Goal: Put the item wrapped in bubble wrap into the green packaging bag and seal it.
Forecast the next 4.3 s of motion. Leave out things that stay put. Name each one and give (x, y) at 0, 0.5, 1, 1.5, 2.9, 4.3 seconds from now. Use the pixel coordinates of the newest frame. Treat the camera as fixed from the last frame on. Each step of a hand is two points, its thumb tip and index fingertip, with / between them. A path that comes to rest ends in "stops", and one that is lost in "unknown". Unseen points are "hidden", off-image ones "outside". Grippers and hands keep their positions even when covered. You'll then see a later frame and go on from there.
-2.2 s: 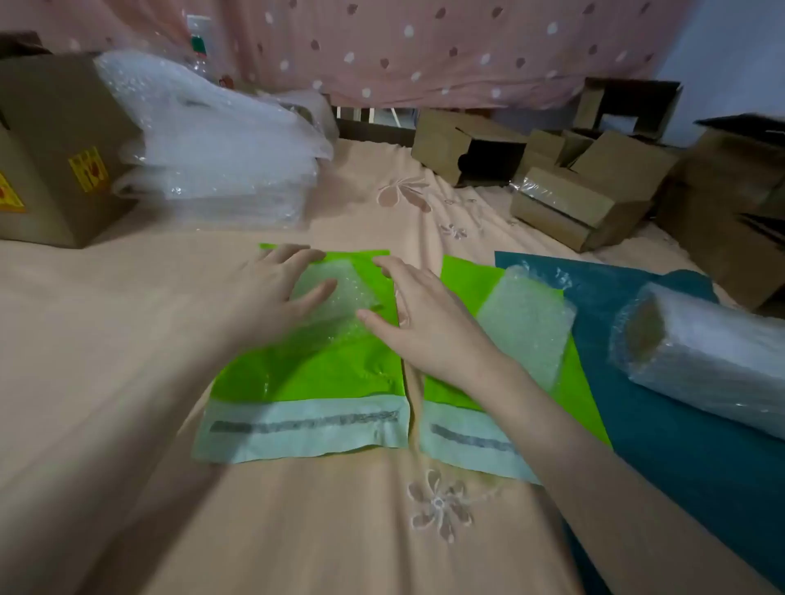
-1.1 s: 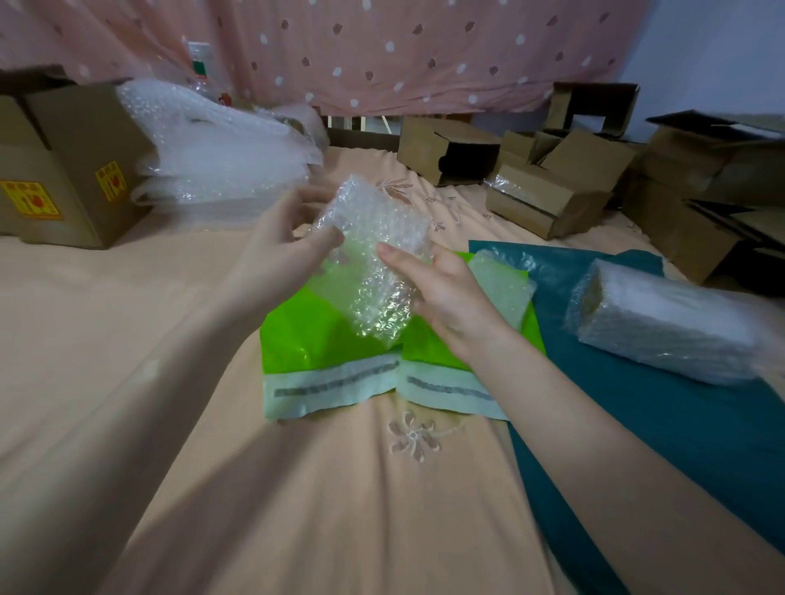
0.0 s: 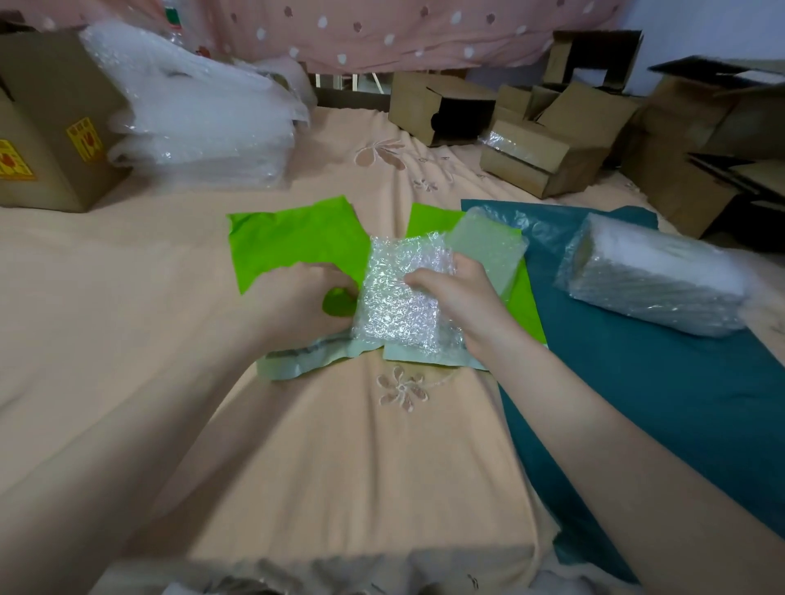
small bubble-wrapped item: (407, 294) (403, 278) (442, 215) (446, 252) (414, 272) hidden
green mailer bag: (307, 260) (294, 261) (274, 260) (301, 289) (356, 242) (368, 254)
left hand: (363, 315)/(363, 295) (325, 242)/(327, 244) (356, 216)/(366, 189) (365, 256)/(372, 243) (427, 291)/(426, 241) (338, 246)/(348, 229)
right hand: (404, 275)/(410, 266) (405, 255)/(411, 249) (448, 188)/(454, 171) (464, 229)/(470, 208) (418, 244)/(415, 235) (415, 281)/(409, 235)

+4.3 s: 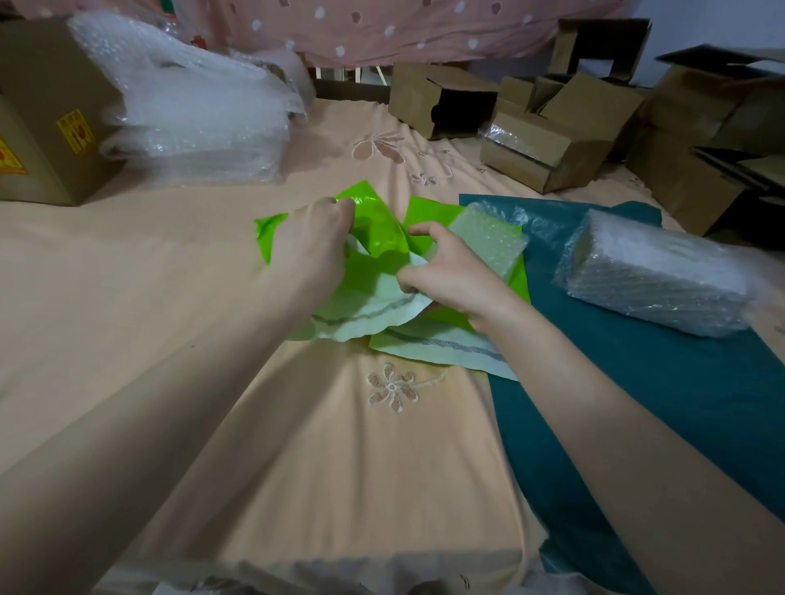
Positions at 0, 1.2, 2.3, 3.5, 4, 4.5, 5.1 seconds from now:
green mailer bag: (358, 252) (361, 262) (376, 247) (362, 261) (354, 255) (363, 242) (378, 247)
left hand: (328, 243)/(339, 225) (330, 266)/(343, 250) (353, 223)/(362, 231) (370, 276)/(364, 260) (290, 279)/(344, 261) (287, 264)/(329, 244) (331, 236)/(301, 267)
right hand: (405, 280)/(401, 232) (375, 256)/(407, 218) (352, 300)/(360, 257) (450, 286)/(397, 249) (418, 297)/(385, 271) (406, 261)/(405, 260) (435, 245)/(453, 268)

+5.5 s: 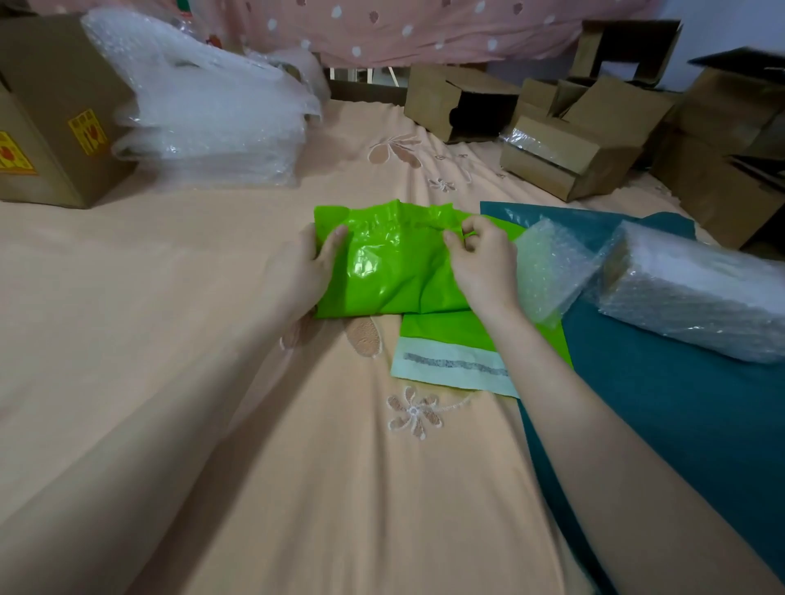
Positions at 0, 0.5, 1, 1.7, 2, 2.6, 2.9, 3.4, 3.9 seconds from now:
green mailer bag: (392, 261) (389, 261) (385, 257) (385, 241) (386, 246) (386, 251) (389, 262) stops
left hand: (341, 223)/(326, 247) (327, 221)/(317, 235) (327, 218)/(326, 227) (317, 195)/(325, 197) (315, 195)/(323, 206) (329, 199)/(313, 205) (374, 213)/(328, 179) (397, 232)/(345, 180) (377, 228)/(335, 187)
right hand: (447, 229)/(453, 238) (456, 230)/(459, 250) (446, 227)/(462, 252) (443, 209)/(445, 242) (449, 206)/(452, 246) (461, 217)/(483, 220) (456, 213)/(484, 211) (399, 224)/(471, 184) (419, 222)/(469, 193)

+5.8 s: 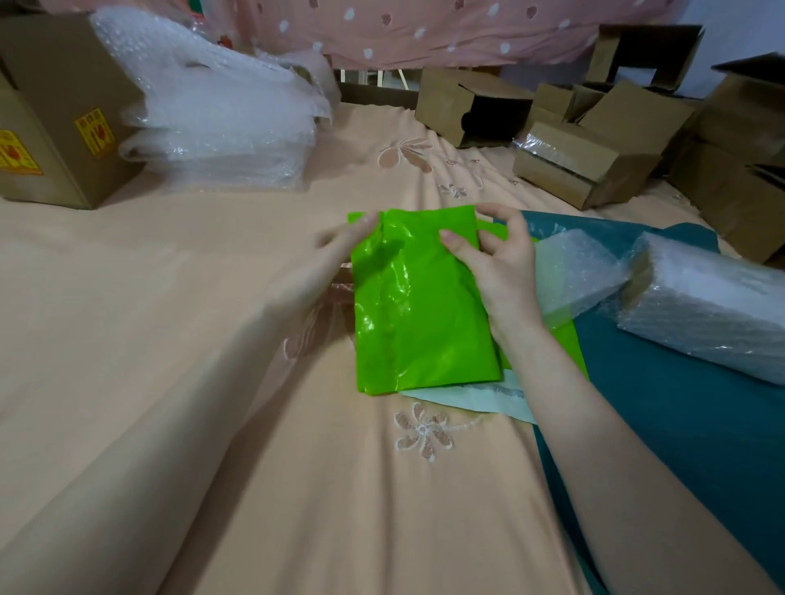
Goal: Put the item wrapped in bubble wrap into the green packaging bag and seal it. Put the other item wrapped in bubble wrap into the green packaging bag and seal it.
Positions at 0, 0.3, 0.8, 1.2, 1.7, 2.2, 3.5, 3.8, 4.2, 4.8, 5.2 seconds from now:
green mailer bag: (420, 301) (397, 281) (364, 217) (352, 205) (324, 227) (319, 227) (325, 232) stops
small bubble-wrapped item: (574, 276) (574, 276) (574, 276) (574, 276) (574, 276) (574, 276) (553, 295) (550, 281) (554, 282) (569, 288) (569, 288)
green mailer bag: (505, 337) (505, 337) (505, 337) (505, 337) (505, 337) (505, 337) (518, 364) (509, 339) (512, 339) (514, 333) (503, 313)
left hand: (380, 221)/(386, 235) (363, 222)/(368, 236) (318, 207)/(300, 212) (298, 202)/(274, 174) (300, 218)/(299, 190) (340, 219)/(338, 185) (497, 329)/(487, 276) (492, 314)/(482, 264) (508, 314)/(491, 261) (530, 351)/(518, 286) (520, 309)/(507, 258)
right hand: (438, 237)/(471, 211) (430, 233)/(441, 227) (419, 246)/(449, 232) (411, 237)/(436, 203) (344, 226)/(351, 196) (353, 226)/(360, 195) (516, 332)/(530, 290) (512, 314)/(526, 275) (543, 313)/(553, 274) (553, 349)/(562, 301) (557, 322)/(559, 290)

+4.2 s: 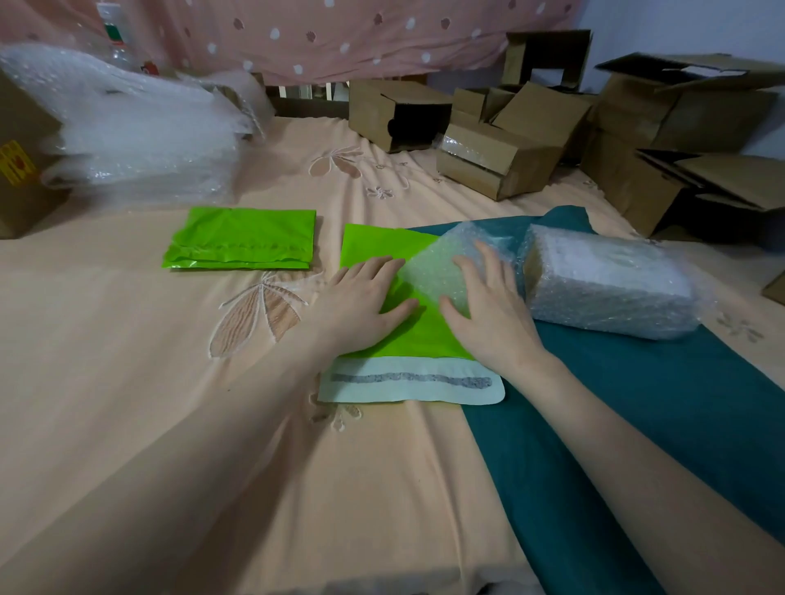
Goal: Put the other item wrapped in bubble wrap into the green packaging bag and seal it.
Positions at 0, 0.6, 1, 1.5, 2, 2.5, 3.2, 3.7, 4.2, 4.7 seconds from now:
small bubble-wrapped item: (455, 265) (463, 268) (463, 268) (453, 265) (438, 260) (421, 253) (462, 274) (507, 238) (485, 270) (472, 285)
green mailer bag: (408, 317) (412, 312) (406, 296) (399, 297) (402, 303) (402, 303) (394, 295) (379, 286) (371, 293) (369, 298)
left hand: (417, 297)/(402, 252) (437, 328)/(427, 272) (426, 292)/(415, 248) (351, 277)/(357, 257) (425, 269)/(408, 242) (396, 257)/(400, 240) (392, 326)/(401, 305) (393, 254)/(385, 270) (412, 259)/(411, 256) (418, 251)/(421, 250)
right hand: (446, 293)/(455, 258) (456, 324)/(465, 281) (459, 300)/(464, 272) (468, 260)/(468, 247) (439, 282)/(462, 250) (424, 256)/(460, 230) (463, 267)/(472, 247) (503, 238)/(542, 206) (479, 269)/(512, 244) (462, 285)/(485, 253)

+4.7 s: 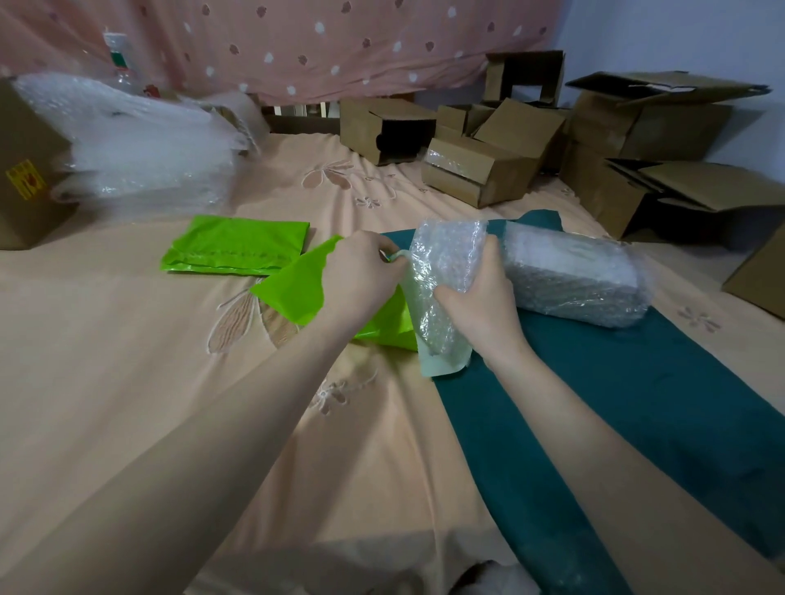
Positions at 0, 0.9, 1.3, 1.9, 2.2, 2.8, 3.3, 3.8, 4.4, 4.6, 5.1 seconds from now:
small bubble-wrapped item: (446, 282) (445, 276) (471, 245) (435, 229) (429, 220) (444, 250) (443, 245) (444, 253) (447, 252) (458, 255) (444, 259)
green mailer bag: (356, 298) (361, 278) (383, 200) (365, 234) (368, 214) (347, 220) (346, 221) (342, 214) (381, 162) (391, 174) (403, 148)
left hand: (398, 254)/(402, 253) (407, 225)/(414, 214) (416, 281)/(408, 264) (397, 220)/(405, 169) (393, 190)/(393, 182) (410, 219)/(401, 228) (404, 212)/(414, 194) (420, 215)/(433, 214) (408, 240)/(426, 220) (424, 237)/(423, 237) (413, 229)/(413, 215)
right hand: (438, 284)/(458, 254) (449, 279)/(437, 253) (463, 255)/(455, 237) (445, 240)/(442, 217) (447, 240)/(446, 196) (443, 223)/(438, 212) (436, 230)/(428, 213) (450, 241)/(438, 247) (432, 211)/(434, 216) (429, 225)/(446, 220) (442, 227)/(448, 217)

